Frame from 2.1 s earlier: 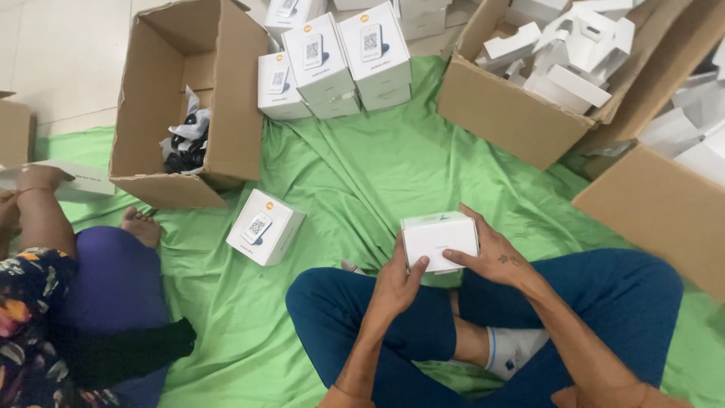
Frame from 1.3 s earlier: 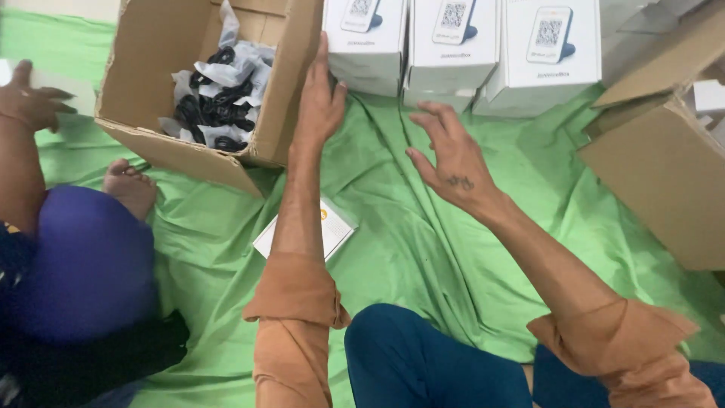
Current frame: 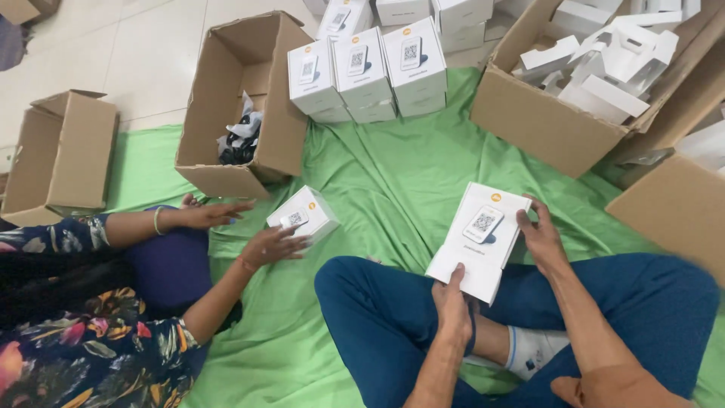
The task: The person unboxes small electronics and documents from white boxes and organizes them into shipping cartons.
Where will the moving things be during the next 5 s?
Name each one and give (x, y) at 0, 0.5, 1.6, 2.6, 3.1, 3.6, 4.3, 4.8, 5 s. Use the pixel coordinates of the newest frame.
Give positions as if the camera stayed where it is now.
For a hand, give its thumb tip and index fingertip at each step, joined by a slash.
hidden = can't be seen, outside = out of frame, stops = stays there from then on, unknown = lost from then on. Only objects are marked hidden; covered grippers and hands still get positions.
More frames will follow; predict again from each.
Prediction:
white product box with QR picture: (481, 236) (461, 225) (450, 241) (441, 218) stops
white cardboard insert with round hole: hidden (465, 217) (428, 202) (587, 238) (661, 242) outside hidden hidden hidden
folded white cardboard tray with slot: hidden (463, 231) (463, 231) (463, 231) (463, 231) (463, 231) (439, 221) (578, 125) (628, 48)
left hand: (460, 266)/(461, 263) (416, 220)/(448, 215) (423, 274)/(429, 273) (552, 243)/(548, 198) (592, 214)/(611, 174) (568, 226)/(569, 198) (432, 240)/(424, 213) (513, 164)/(509, 137) (495, 181)/(488, 171)
right hand: (518, 211)/(522, 199) (483, 227)/(496, 192) (430, 205)/(454, 164) (646, 240)/(607, 230) (669, 269)/outside outside (454, 246)/(453, 238) (581, 179)/(587, 164) (618, 96)/(634, 68)

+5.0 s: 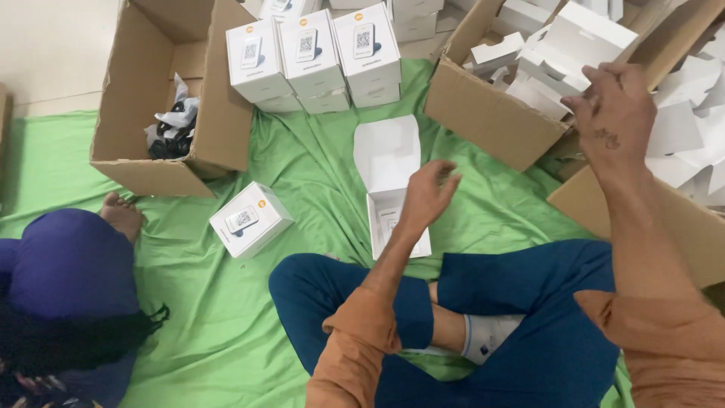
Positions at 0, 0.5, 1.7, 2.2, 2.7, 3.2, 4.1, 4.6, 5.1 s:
white product box with QR picture: (391, 218) (391, 218) (391, 218) (391, 218) (391, 218) (391, 218) (423, 214) (446, 227) (455, 201)
folded white cardboard tray with slot: (578, 51) (544, 106) stops
white instruction booklet: (389, 224) (402, 216) (402, 225) (360, 228) (614, 249) outside hidden hidden hidden
left hand: (458, 177)/(451, 167) (408, 234)/(400, 202) (388, 223)/(389, 221) (355, 226)/(357, 225) (564, 233)/(555, 223) outside (377, 182)/(385, 178) (416, 213)/(419, 199) (417, 211)/(420, 206)
right hand: (572, 98)/(586, 71) (411, 227)/(406, 201) (412, 238)/(417, 237) (408, 228)/(408, 217) (574, 250)/(570, 232) outside (451, 156)/(446, 178) (472, 213)/(459, 192) (503, 211)/(495, 192)

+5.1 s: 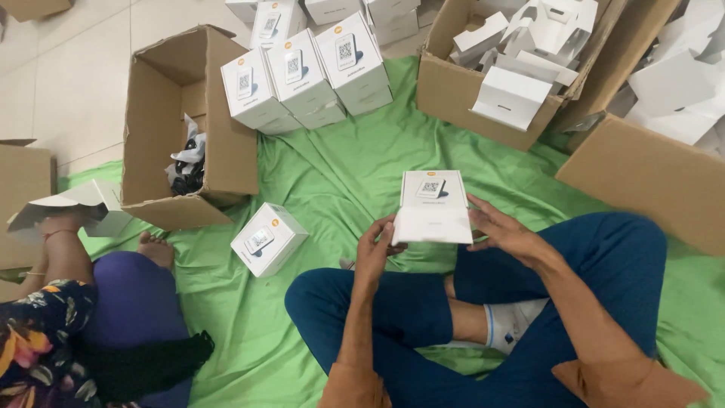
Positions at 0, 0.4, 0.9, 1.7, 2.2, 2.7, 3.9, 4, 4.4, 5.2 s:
white product box with QR picture: (433, 209) (430, 208) (422, 185) (422, 192) (394, 152) (334, 40) (336, 48) (342, 46) stops
white product box with QR picture: (268, 239) (268, 239) (268, 239) (268, 239) (268, 239) (268, 239) (268, 239) (268, 239) (273, 247) (424, 242)
left hand: (392, 226)/(398, 219) (401, 229)/(395, 214) (395, 203)/(387, 180) (396, 205)/(394, 197) (378, 186)/(355, 159) (339, 101)/(301, 92) (331, 104)/(302, 85) (321, 128)/(307, 113) (247, 267)/(256, 263) (420, 277)/(415, 268)
right hand: (472, 214)/(467, 195) (464, 217)/(463, 200) (453, 194)/(456, 189) (446, 217)/(444, 182) (408, 181)/(419, 129) (353, 73)/(349, 2) (346, 80)/(362, 72) (352, 88)/(369, 68) (277, 255)/(283, 225) (453, 220)/(454, 198)

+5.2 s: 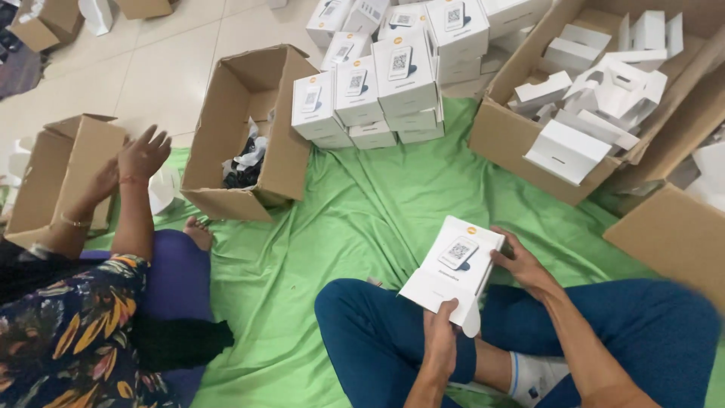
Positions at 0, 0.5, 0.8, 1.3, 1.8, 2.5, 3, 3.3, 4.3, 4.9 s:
white product box with QR picture: (458, 266) (462, 236) (454, 235) (457, 232) (457, 232) (457, 232) (457, 232) (457, 232) (453, 235) (438, 238)
white cardboard insert with round hole: hidden (458, 222) (458, 222) (436, 256) (497, 283) (555, 252) outside outside stops
folded white cardboard tray with slot: (568, 152) (568, 152) (568, 152) (568, 152) (568, 152) (568, 152) (568, 152) (589, 151) (643, 129) (643, 129)
folded white cardboard tray with slot: hidden (465, 265) (465, 265) (465, 265) (465, 265) (465, 265) (465, 265) (465, 265) (501, 236) (446, 247)
left hand: (452, 300)/(446, 291) (441, 249)/(440, 244) (437, 275)/(443, 264) (408, 270)/(405, 256) (444, 245)/(435, 228) (499, 243)/(502, 220) outside (602, 187)/(621, 145) (458, 258)/(459, 246) (436, 268)/(416, 241)
right hand: (493, 251)/(496, 230) (477, 231)/(487, 215) (482, 201)/(493, 226) (462, 280)/(451, 242) (522, 288)/(497, 269) (585, 205)/(599, 175) outside outside (485, 251)/(483, 229) (462, 244)/(473, 222)

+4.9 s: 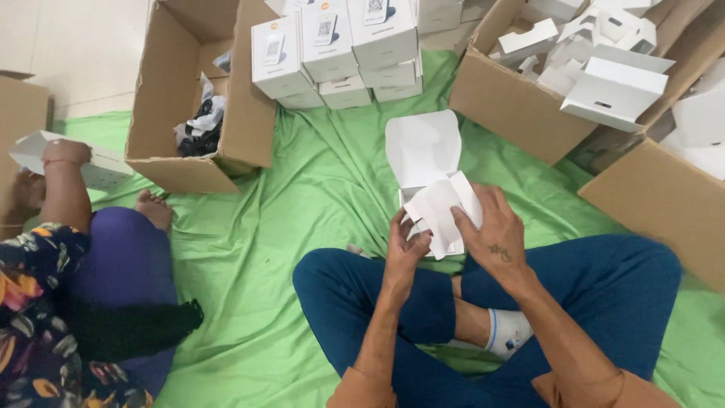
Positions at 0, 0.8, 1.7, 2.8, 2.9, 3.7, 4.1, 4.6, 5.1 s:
white product box with QR picture: (421, 195) (421, 195) (421, 195) (449, 224) (452, 226) (445, 220) (449, 222) (453, 222) (474, 225)
folded white cardboard tray with slot: (615, 91) (615, 91) (634, 70) hidden hidden hidden hidden hidden hidden
folded white cardboard tray with slot: (443, 214) outside outside hidden hidden hidden hidden hidden hidden
white instruction booklet: hidden (462, 223) (462, 223) (462, 223) (462, 223) (448, 237) (451, 242) (447, 242) (546, 246)
left hand: (428, 236)/(406, 210) (702, 252)/(704, 197) (570, 83)/(570, 51) (406, 184)/(412, 180) (415, 184)/(419, 178) (426, 211)/(423, 203) (428, 216)/(427, 203) (428, 215)/(427, 204) (540, 246)/(532, 238)
right hand: (455, 210)/(466, 188) (693, 253)/outside (675, 102)/(689, 88) (493, 156)/(480, 171) (489, 166)/(472, 177) (454, 236)/(441, 207) (463, 256)/(436, 210) (458, 253)/(436, 222) (555, 243)/(571, 227)

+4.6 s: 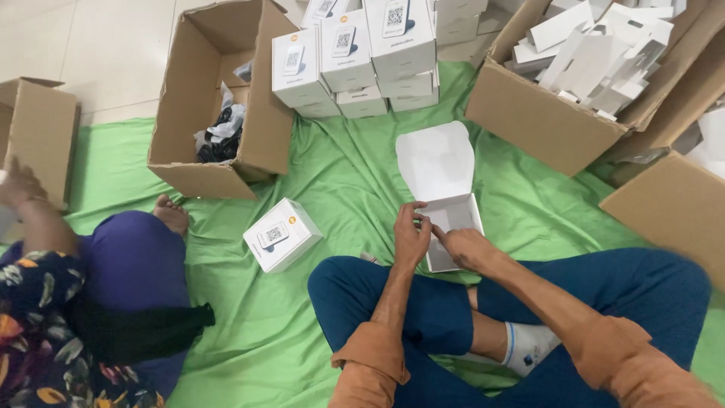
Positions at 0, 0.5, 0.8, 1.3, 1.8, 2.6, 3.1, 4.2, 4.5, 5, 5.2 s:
white product box with QR picture: (451, 224) (471, 227) (471, 227) (471, 227) (471, 227) (489, 229) (501, 218) (496, 222) (485, 221) (344, 35) (317, 36)
white instruction booklet: (444, 244) (541, 250) (707, 301) outside hidden hidden hidden hidden hidden hidden hidden
left hand: (425, 217)/(424, 206) (535, 249)/(527, 241) outside/(721, 284) outside (412, 189)/(419, 182) (464, 221)/(444, 196) (449, 230)/(451, 213) (467, 231)/(458, 200) (453, 232)/(440, 207) (333, 95)/(308, 69) (310, 113)/(284, 87)
right hand: (455, 255)/(434, 224) (550, 247)/(566, 231) outside outside (522, 155)/(496, 172) (515, 231)/(520, 203) (545, 239)/(533, 211) (520, 256)/(524, 212) (500, 252)/(518, 199) (373, 72)/(366, 15) (370, 89)/(355, 40)

